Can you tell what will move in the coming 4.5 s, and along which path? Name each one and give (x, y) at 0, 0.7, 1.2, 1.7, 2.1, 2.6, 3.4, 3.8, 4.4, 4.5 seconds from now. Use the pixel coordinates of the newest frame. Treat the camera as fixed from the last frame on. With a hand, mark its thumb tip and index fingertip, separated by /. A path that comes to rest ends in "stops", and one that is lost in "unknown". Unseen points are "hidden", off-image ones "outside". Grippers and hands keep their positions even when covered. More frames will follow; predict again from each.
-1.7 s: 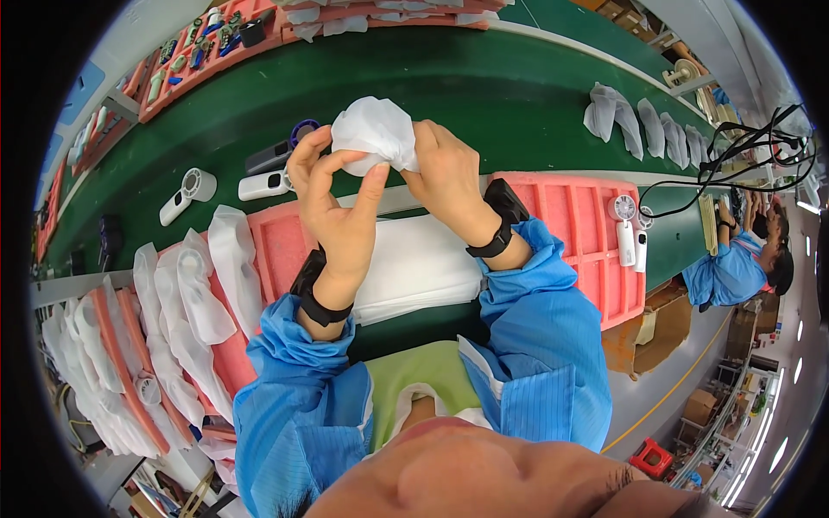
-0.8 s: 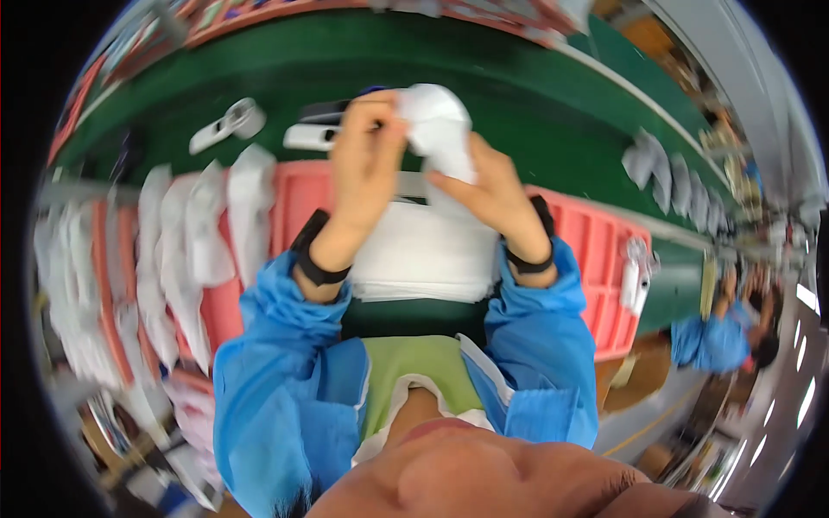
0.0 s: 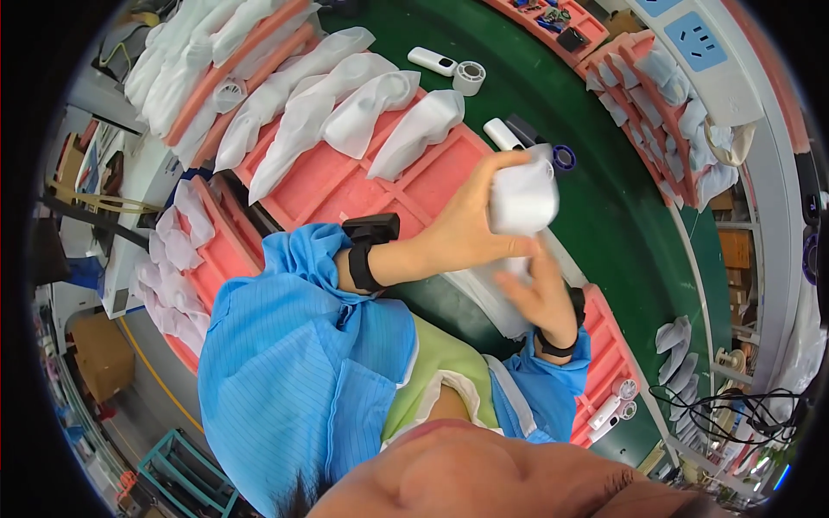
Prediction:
white handheld fan in white sleeve: (523, 205) (338, 130) (318, 143) stops
white handheld fan: (505, 137) (552, 141) (601, 172) (689, 252) (656, 247) (607, 187) (586, 167) (593, 154) (540, 165) (516, 190)
white foam sleeve: hidden hidden hidden (544, 236) (560, 204) (578, 161) (555, 161) (569, 148) (525, 163) (504, 188)
left hand: (536, 230)/(526, 173) (376, 142)/(397, 120) (579, 256)/(589, 251) (591, 265)/(593, 254) (629, 213)/(623, 211) (627, 182)/(634, 180) (641, 191)/(654, 163) (638, 189)/(645, 171) (604, 129)/(602, 112) (575, 175)/(573, 145)
right hand: (493, 275)/(504, 227) (559, 176)/(580, 159) (601, 179)/(622, 172) (690, 263)/(707, 252) (665, 269)/(683, 236) (616, 199)/(654, 169) (610, 189)/(634, 173) (627, 191)/(643, 182) (576, 223)/(587, 194) (535, 246)/(548, 207)

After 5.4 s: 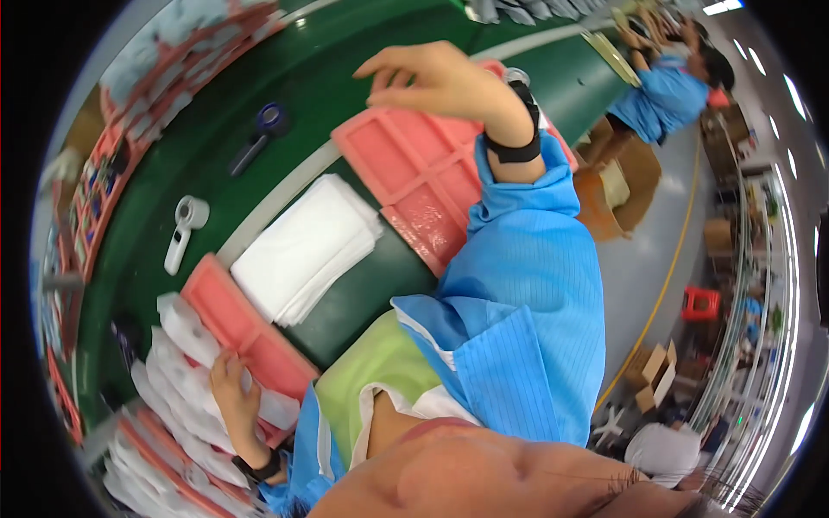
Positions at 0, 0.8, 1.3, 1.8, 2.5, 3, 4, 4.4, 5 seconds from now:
white handheld fan: (263, 401) (239, 390) stops
dark gray and purple handheld fan: (259, 137) (259, 137) (273, 138) (316, 128) (233, 220) (236, 206) (216, 196) (217, 195) (307, 84)
white foam sleeve: (263, 401) (239, 390) stops
white foam sleeve: hidden hidden hidden (291, 239) (212, 216) (223, 209) (221, 193) (221, 192) (304, 81)
left hand: (250, 382)/(247, 364) (323, 244)/(309, 238) (335, 229)/(319, 225) (256, 226)/(252, 228) (169, 229)/(176, 221) (210, 223)/(193, 214) (173, 242)/(159, 232) (191, 224)/(178, 223) (309, 222)/(294, 221)
right hand: (378, 100)/(363, 75) (400, 126)/(398, 95) (275, 141)/(272, 114) (277, 134)/(262, 93) (224, 227)/(181, 211) (223, 217)/(191, 197) (221, 214)/(207, 184) (215, 231)/(212, 203) (287, 119)/(281, 93)

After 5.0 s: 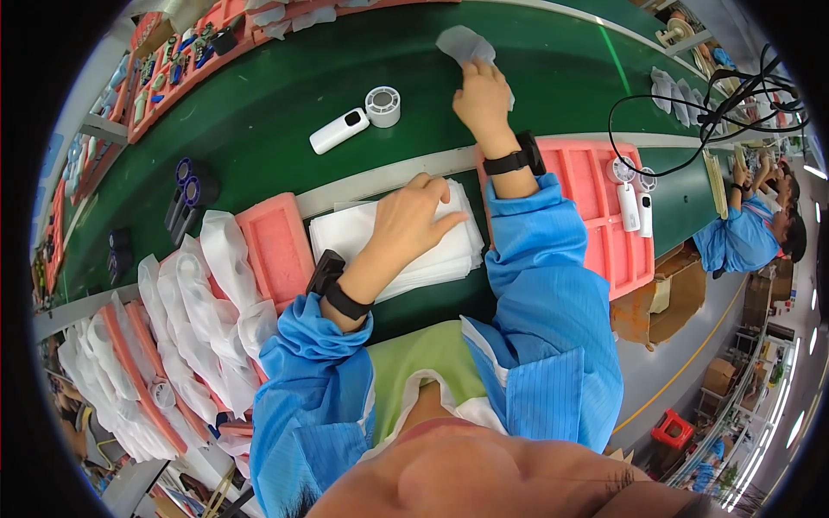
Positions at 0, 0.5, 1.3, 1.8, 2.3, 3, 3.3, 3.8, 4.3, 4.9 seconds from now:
dark gray and purple handheld fan: (474, 58) (558, 61) stops
white handheld fan: (356, 120) (378, 112) (470, 166) (376, 178) (394, 129) (341, 164) (367, 107) (395, 81) (610, 141) (596, 171)
white handheld fan: (626, 194) (626, 194) (626, 194) (626, 194) (626, 194) (626, 194) (626, 194) (626, 194) (626, 194) (636, 163)
white foam sleeve: (471, 54) (558, 61) stops
white foam sleeve: hidden (432, 206) (394, 169) (325, 149) (372, 127) (341, 163) (363, 108) (383, 80) (608, 138) (596, 171)
left hand: (451, 214)/(438, 205) (454, 216)/(442, 208) (372, 169)/(368, 169) (300, 152)/(302, 137) (408, 174)/(404, 140) (329, 183)/(305, 150) (364, 138)/(336, 119) (335, 104)/(327, 104) (505, 198)/(492, 185) (472, 210)/(463, 204)
right hand: (461, 88)/(470, 59) (396, 121)/(400, 87) (495, 186)/(487, 110) (382, 192)/(346, 141) (385, 146)/(387, 87) (365, 213)/(350, 166) (393, 137)/(401, 107) (427, 127)/(440, 92) (601, 163)/(615, 159) (635, 163)/(640, 148)

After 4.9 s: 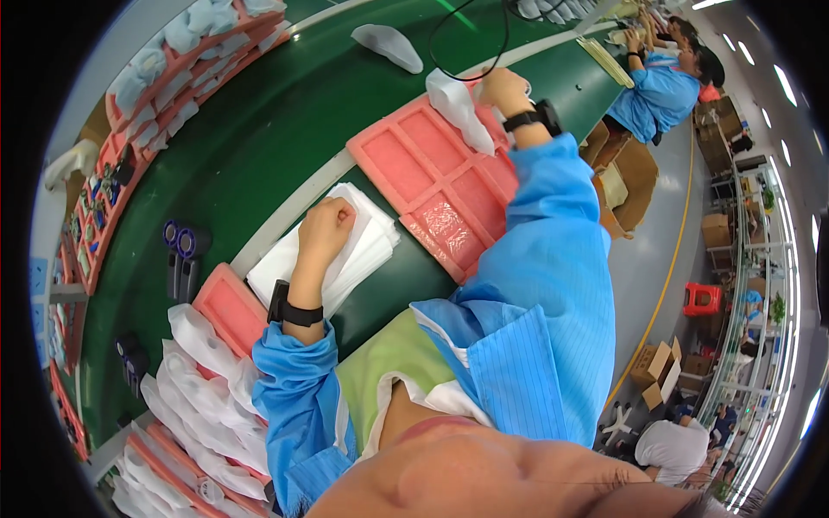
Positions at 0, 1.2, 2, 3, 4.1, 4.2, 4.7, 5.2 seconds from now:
white handheld fan: (495, 93) (234, 251) (238, 204) (204, 237) (455, 78) (466, 86) (468, 124) (468, 124)
white handheld fan: (527, 117) (527, 117) (527, 117) (527, 117) (527, 117) (527, 117) (519, 89) (515, 126)
white foam sleeve: (343, 227) (207, 272) (230, 209) (204, 237) (453, 78) (463, 84) (468, 124) (468, 124)
left hand: (354, 218)/(345, 217) (195, 257)/(198, 247) (261, 237)/(230, 209) (227, 250)/(195, 248) (361, 225)/(340, 218) (362, 230)/(340, 220) (356, 225)/(342, 222) (347, 229)/(334, 228)
right hand: (487, 94)/(487, 78) (258, 258)/(214, 240) (251, 227)/(230, 175) (254, 224)/(243, 201) (467, 99)/(480, 81) (476, 102)/(487, 87) (516, 84)/(520, 78) (508, 126)/(504, 102)

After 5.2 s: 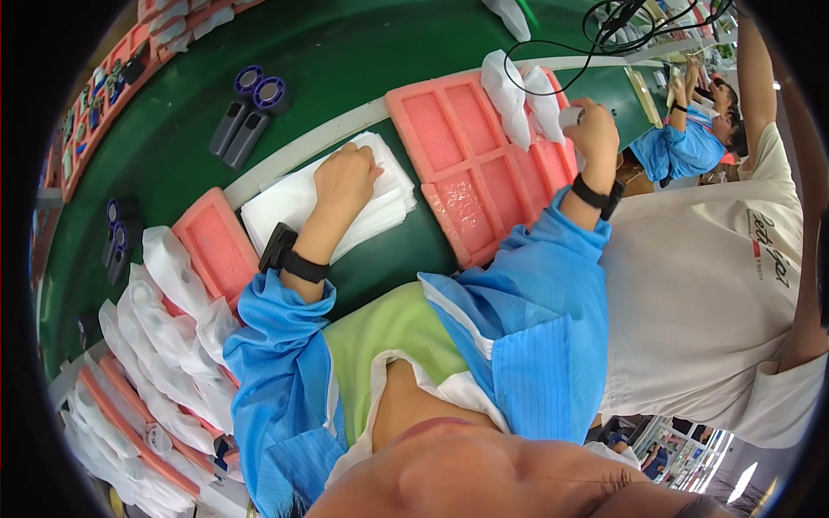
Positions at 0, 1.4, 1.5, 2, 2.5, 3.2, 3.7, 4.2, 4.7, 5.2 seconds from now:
white handheld fan: (574, 126) (239, 146) (252, 126) (221, 153) (239, 131) (430, 57) (458, 75) (479, 89) stops
dark gray and purple handheld fan: (256, 119) (256, 119) (256, 119) (256, 119) (256, 119) (256, 119) (256, 119) (333, 76) (384, 68) (334, 84)
white foam sleeve: (356, 175) (270, 138) (283, 121) (254, 137) (259, 126) (427, 55) (456, 73) (479, 89) stops
white foam sleeve: hidden hidden hidden hidden hidden hidden hidden (350, 185) (323, 162) (284, 59)
left hand: (375, 174)/(361, 169) (288, 167)/(282, 139) (288, 162)/(279, 129) (264, 171)/(227, 128) (275, 157)/(232, 145) (355, 145)/(346, 136) (380, 193)/(364, 178) (360, 170)/(352, 169) (337, 149)/(329, 150) (236, 99)/(234, 92)
right hand: (566, 123)/(568, 99) (282, 156)/(255, 106) (286, 142)/(269, 87) (280, 174)/(270, 111) (286, 142)/(285, 107) (444, 92)/(455, 78) (391, 84)/(401, 43) (347, 82)/(351, 46) (416, 90)/(416, 36) (320, 133)/(303, 66)

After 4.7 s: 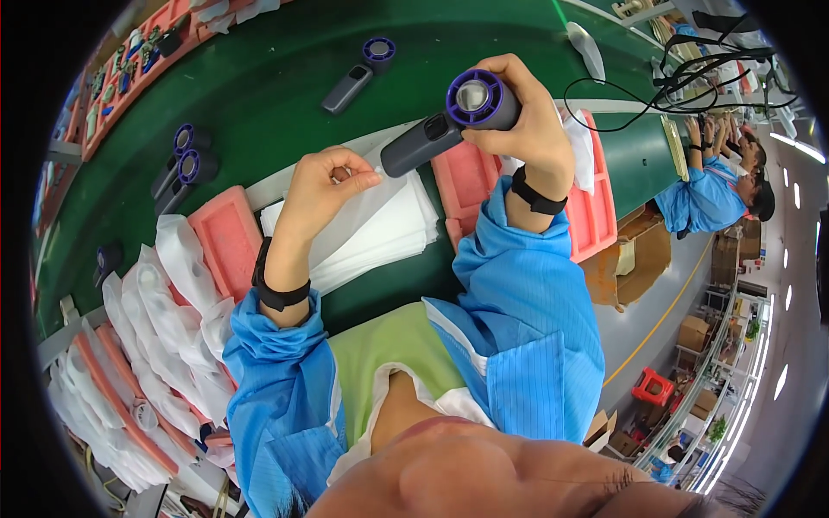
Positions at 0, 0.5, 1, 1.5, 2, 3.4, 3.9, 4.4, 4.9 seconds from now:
dark gray and purple handheld fan: (451, 122) (378, 134) (451, 88) (421, 139) (427, 96) (475, 43) stops
dark gray and purple handheld fan: (360, 74) (360, 74) (360, 74) (360, 74) (360, 74) (394, 73) (435, 119) (321, 161) (331, 127)
white foam sleeve: (363, 194) (347, 96) (503, 81) (501, 150) (476, 100) (475, 43) stops
white foam sleeve: hidden hidden hidden hidden hidden (382, 219) (333, 209) (266, 164) (305, 139)
left hand: (376, 178)/(367, 177) (277, 120)/(275, 110) (423, 149)/(435, 102) (363, 166)/(337, 94) (365, 137)/(349, 123) (409, 207)/(402, 202) (332, 175)/(329, 177) (238, 167)/(244, 157) (323, 186)/(310, 157)
right hand: (469, 133)/(476, 73) (365, 169)/(357, 96) (392, 121)/(429, 35) (395, 180)/(408, 101) (383, 140)/(408, 100) (412, 70)/(419, 49) (446, 140)/(450, 68) (321, 203)/(283, 136) (312, 158)/(305, 107)

